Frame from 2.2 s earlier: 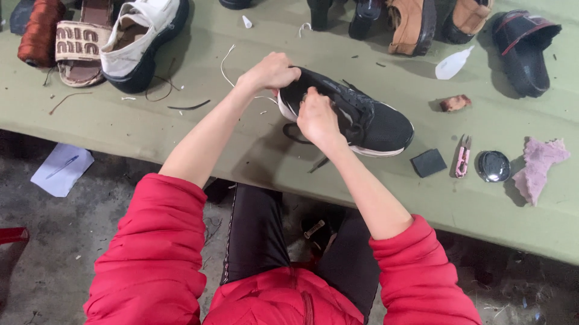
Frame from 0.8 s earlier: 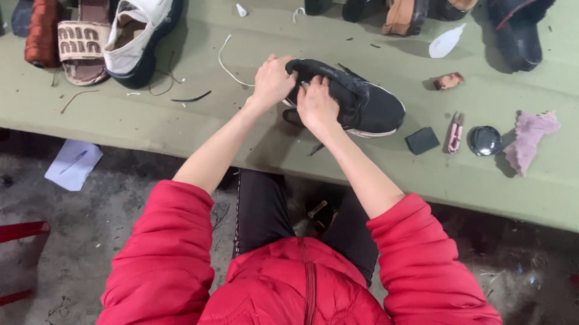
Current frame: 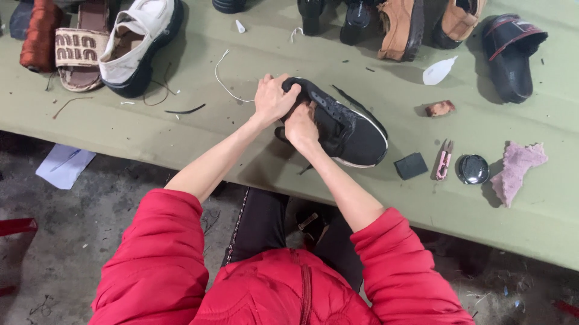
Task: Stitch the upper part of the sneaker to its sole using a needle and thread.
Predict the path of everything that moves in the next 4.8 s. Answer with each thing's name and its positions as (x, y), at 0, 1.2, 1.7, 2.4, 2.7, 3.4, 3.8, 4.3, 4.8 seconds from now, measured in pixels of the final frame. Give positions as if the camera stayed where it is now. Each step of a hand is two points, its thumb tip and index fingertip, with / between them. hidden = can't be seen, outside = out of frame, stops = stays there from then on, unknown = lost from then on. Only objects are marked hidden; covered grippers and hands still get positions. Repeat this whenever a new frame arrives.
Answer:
black sneaker with white sole: (339, 125) (333, 108) (330, 105) (330, 111) (335, 111) (350, 103) (347, 103) (344, 103) (335, 107)
long white stitching thread: (223, 88) (223, 88) (223, 88) (223, 88) (223, 88) (252, 107) (311, 111) (312, 135) (294, 138)
left hand: (298, 89)/(291, 91) (297, 116)/(280, 106) (284, 112)/(274, 103) (288, 110)/(276, 104) (302, 118)/(276, 102) (289, 111)/(284, 104) (301, 135)/(297, 141) (302, 113)/(296, 77) (286, 112)/(282, 95)
right hand: (292, 117)/(304, 107) (297, 122)/(299, 121) (291, 118)/(295, 108) (297, 119)/(302, 106) (299, 123)/(303, 117) (321, 116)/(322, 112) (315, 119)/(316, 114) (306, 112)/(304, 107) (298, 117)/(306, 104)

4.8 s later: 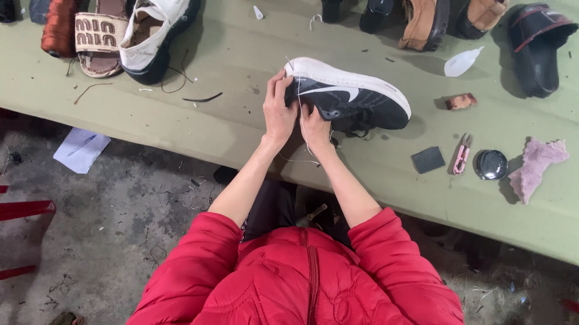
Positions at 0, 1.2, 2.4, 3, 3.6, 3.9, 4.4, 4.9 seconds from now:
black sneaker with white sole: (346, 95) (342, 102) (347, 73) (351, 68) (363, 74) (363, 75) (359, 76) (351, 90)
long white stitching thread: (302, 126) (297, 124) (307, 125) (307, 132) (315, 137) (315, 135) (313, 129) (306, 147)
left hand: (294, 100)/(291, 81) (286, 95)/(288, 86) (296, 72)/(286, 51) (297, 85)/(280, 58) (386, 181)/(401, 193) (402, 244)/(417, 251) (293, 117)/(277, 84) (302, 103)/(291, 79)
right hand: (307, 105)/(315, 92) (302, 112)/(303, 98) (305, 85)/(305, 70) (305, 86)/(314, 75) (319, 82)/(328, 73) (321, 84)/(329, 73) (317, 89)/(326, 73) (307, 106)/(317, 90)

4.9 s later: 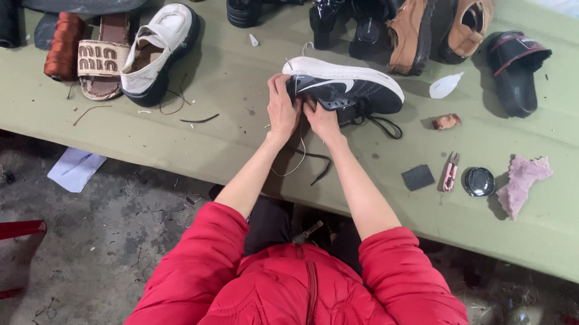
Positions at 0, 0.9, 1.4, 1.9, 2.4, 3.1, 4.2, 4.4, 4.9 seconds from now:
black sneaker with white sole: (344, 88) (341, 98) (342, 101) (348, 99) (346, 109) (346, 111) stops
left hand: (299, 100)/(289, 77) (291, 103)/(286, 85) (290, 101)/(286, 87) (297, 101)/(291, 78) (291, 103)/(291, 84) (295, 105)/(294, 84) (295, 101)/(294, 91) stops
right hand: (303, 106)/(313, 91) (303, 119)/(303, 105) (303, 120)/(302, 107) (300, 110)/(304, 96) (299, 116)/(297, 97) (303, 117)/(302, 135) (301, 116)/(311, 101) (304, 113)/(305, 108) (306, 116)/(308, 106)

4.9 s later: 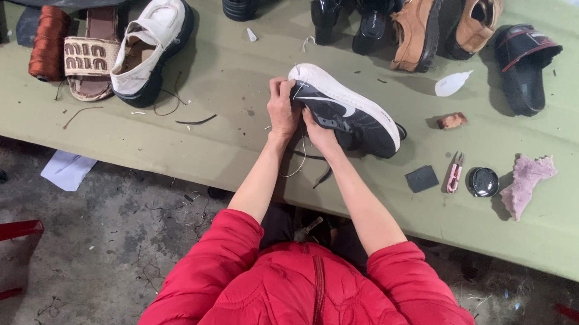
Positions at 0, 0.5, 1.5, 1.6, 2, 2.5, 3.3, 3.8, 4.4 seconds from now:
black sneaker with white sole: (345, 110) (345, 111) (342, 117) stops
right hand: (303, 111)/(305, 100) (298, 111)/(304, 100) (300, 110)/(310, 136) (299, 111)/(309, 135) (299, 116)/(305, 140) (298, 120)/(298, 137) (300, 119)/(306, 140) (294, 132)/(299, 151) (301, 121)/(300, 117)

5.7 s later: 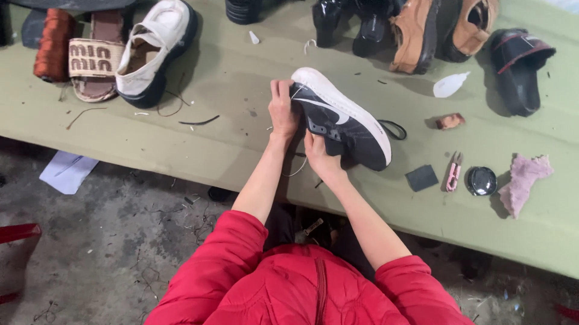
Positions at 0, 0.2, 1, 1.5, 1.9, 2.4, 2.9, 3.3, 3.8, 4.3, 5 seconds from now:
black sneaker with white sole: (342, 117) (343, 118) (340, 118) (340, 118) (341, 119) (339, 117) (337, 115) (336, 115) (336, 118) (340, 118) (340, 139)
long white stitching thread: (305, 160) (305, 158) (304, 151) (305, 151) (306, 153) (303, 154) (302, 151) (302, 151) (301, 156) (300, 161) (298, 172)
left hand: (293, 99)/(293, 84) (294, 101)/(294, 85) (292, 96)/(299, 84) (290, 94)/(298, 86) (293, 94)/(301, 83) (290, 107)/(290, 84) (287, 104)/(290, 84) (285, 95)/(288, 86) (284, 108)/(285, 92) (289, 112)/(284, 86) (299, 120)/(290, 95)
right hand: (301, 138)/(311, 139) (302, 139)/(308, 129) (309, 139)/(308, 128) (302, 137)/(303, 129) (300, 133)/(303, 123) (301, 131)/(305, 120) (298, 133)/(303, 122) (298, 133)/(303, 122) (296, 132)/(300, 122) (305, 131)/(308, 122) (306, 137)/(309, 138)

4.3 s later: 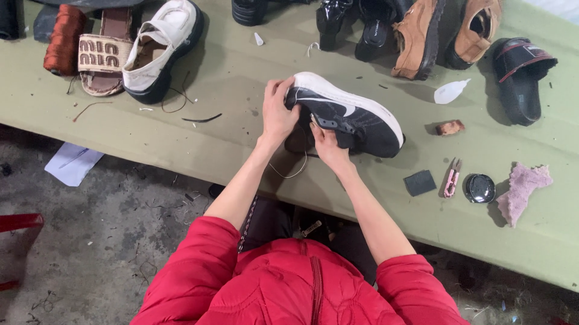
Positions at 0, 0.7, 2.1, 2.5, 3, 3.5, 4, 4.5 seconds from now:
black sneaker with white sole: (346, 115) (345, 134) (345, 121) (345, 119) (345, 118) (342, 115) (337, 122) (338, 120)
long white stitching thread: (306, 156) (303, 166) (296, 153) (298, 153) (295, 151) (296, 151) (297, 144) (296, 143)
left hand: (296, 106)/(292, 81) (306, 115)/(299, 89) (301, 96)/(282, 96) (302, 96)/(284, 98) (303, 101)/(284, 95) (312, 123)/(293, 85) (310, 132)/(292, 98) (300, 124)/(295, 98)
right hand: (311, 126)/(314, 117) (313, 131)/(316, 133) (301, 111)/(307, 124) (301, 104)/(309, 122) (300, 111)/(307, 116) (310, 129)/(309, 124) (310, 133)/(316, 123) (312, 138)/(313, 130)

